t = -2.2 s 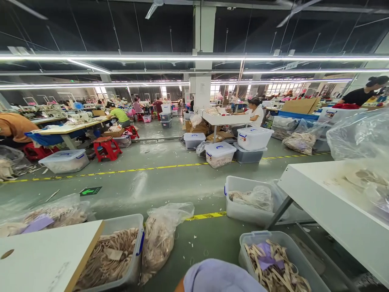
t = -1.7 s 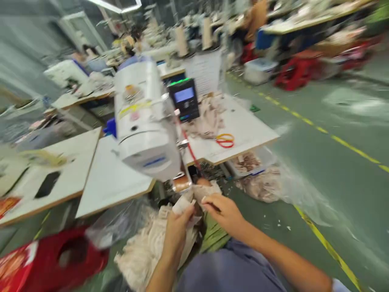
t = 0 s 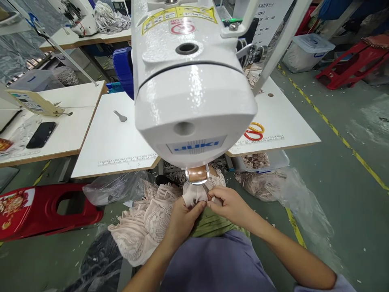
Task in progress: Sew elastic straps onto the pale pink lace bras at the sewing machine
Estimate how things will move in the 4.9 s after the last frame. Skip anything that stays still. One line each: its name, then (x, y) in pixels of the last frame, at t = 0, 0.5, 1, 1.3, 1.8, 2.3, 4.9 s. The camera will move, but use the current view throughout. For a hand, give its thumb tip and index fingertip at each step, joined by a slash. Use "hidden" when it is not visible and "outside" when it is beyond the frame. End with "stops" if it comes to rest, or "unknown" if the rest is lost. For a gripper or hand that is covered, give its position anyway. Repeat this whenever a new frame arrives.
pale pink lace bra: (199, 191) (201, 189) (204, 190) (205, 190) (202, 191) (187, 186) hidden
left hand: (207, 200)/(204, 205) (207, 198)/(208, 201) (213, 197)/(207, 206) (216, 198)/(210, 201) (210, 194)/(208, 191) (202, 226)/(187, 182) (197, 191)/(194, 170)
right hand: (210, 201)/(210, 205) (218, 196)/(220, 194) (215, 198)/(216, 200) (214, 198)/(215, 201) (215, 197)/(215, 198) (208, 174)/(216, 177) unknown

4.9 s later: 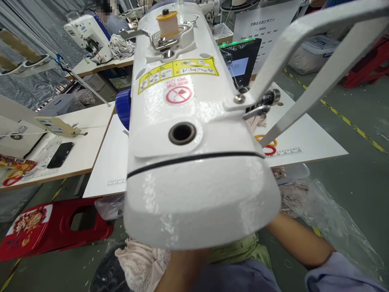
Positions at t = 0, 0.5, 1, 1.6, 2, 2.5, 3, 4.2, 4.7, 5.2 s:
pale pink lace bra: hidden hidden (197, 218) (224, 211) (212, 224) (207, 220) (209, 218) (220, 215) (207, 219) (205, 225)
red and yellow scissors: (269, 147) (269, 147) (269, 147) (269, 147) (269, 147) hidden hidden (259, 142) (241, 252) (234, 250)
left hand: (206, 219)/(201, 195) (203, 218)/(200, 193) (206, 220)/(194, 197) (229, 266)/(233, 241) (209, 218)/(209, 232) (205, 223)/(211, 237) (207, 222)/(213, 236) (208, 219)/(205, 228) (198, 219)/(201, 223) (196, 228)/(199, 234)

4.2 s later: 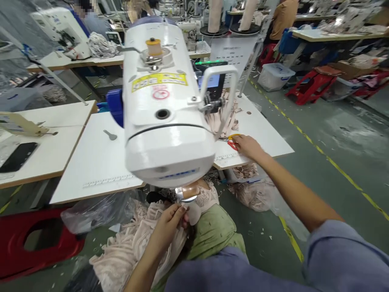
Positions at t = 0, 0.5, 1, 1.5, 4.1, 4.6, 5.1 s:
pale pink lace bra: (199, 203) (188, 207) (187, 212) (181, 212) (180, 206) (179, 209) (182, 204)
red and yellow scissors: (233, 142) (219, 227) (214, 225) (203, 226) hidden hidden (233, 141)
left hand: (189, 206)/(187, 216) (180, 206)/(183, 212) (178, 215)/(181, 221) (177, 207)/(178, 220) (188, 211)/(187, 189) (189, 210)/(187, 187) (185, 213)/(183, 189)
right hand: (237, 142)/(232, 140) (225, 233)/(216, 222) (219, 225)/(209, 219) (208, 230)/(198, 218) unknown

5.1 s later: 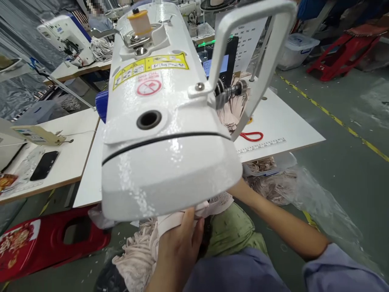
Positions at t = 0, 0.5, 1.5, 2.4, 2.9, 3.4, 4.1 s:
pale pink lace bra: (194, 211) (199, 207) (234, 220) (216, 227) (218, 236) (225, 195) (204, 198)
pale pink lace bra: hidden hidden hidden hidden hidden (165, 247) (167, 256)
left hand: (198, 219)/(194, 194) (202, 215)/(199, 191) (232, 261)/(227, 231) (205, 249)/(210, 262) (195, 223)/(190, 220) (219, 205)/(220, 204) (131, 286)/outside
right hand: (203, 165)/(200, 165) (210, 167)/(207, 168) (227, 209)/(228, 216) (218, 240)/(215, 241) (233, 273)/(214, 263) (240, 202)/(240, 184) (196, 214)/(192, 198)

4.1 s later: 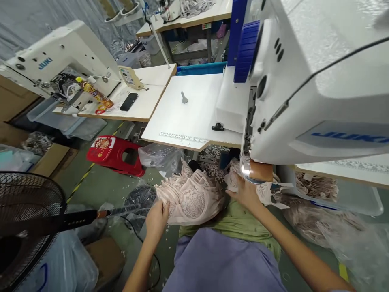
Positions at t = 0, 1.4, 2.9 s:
pale pink lace bra: (243, 180) (264, 182) hidden
pale pink lace bra: (191, 203) hidden (263, 194)
right hand: (228, 189)/(229, 174) (356, 92)/(346, 97) (279, 153)/(281, 158)

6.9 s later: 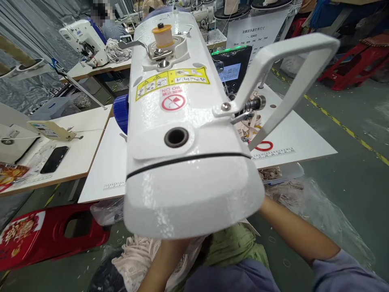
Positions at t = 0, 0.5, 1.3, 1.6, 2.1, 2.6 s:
pale pink lace bra: (198, 242) (190, 257) (210, 219) (214, 214) (213, 213) (269, 234)
left hand: (190, 207)/(195, 213) (190, 207)/(193, 211) (186, 201)/(187, 207) (193, 200)/(194, 208) (189, 203)/(187, 204) unknown

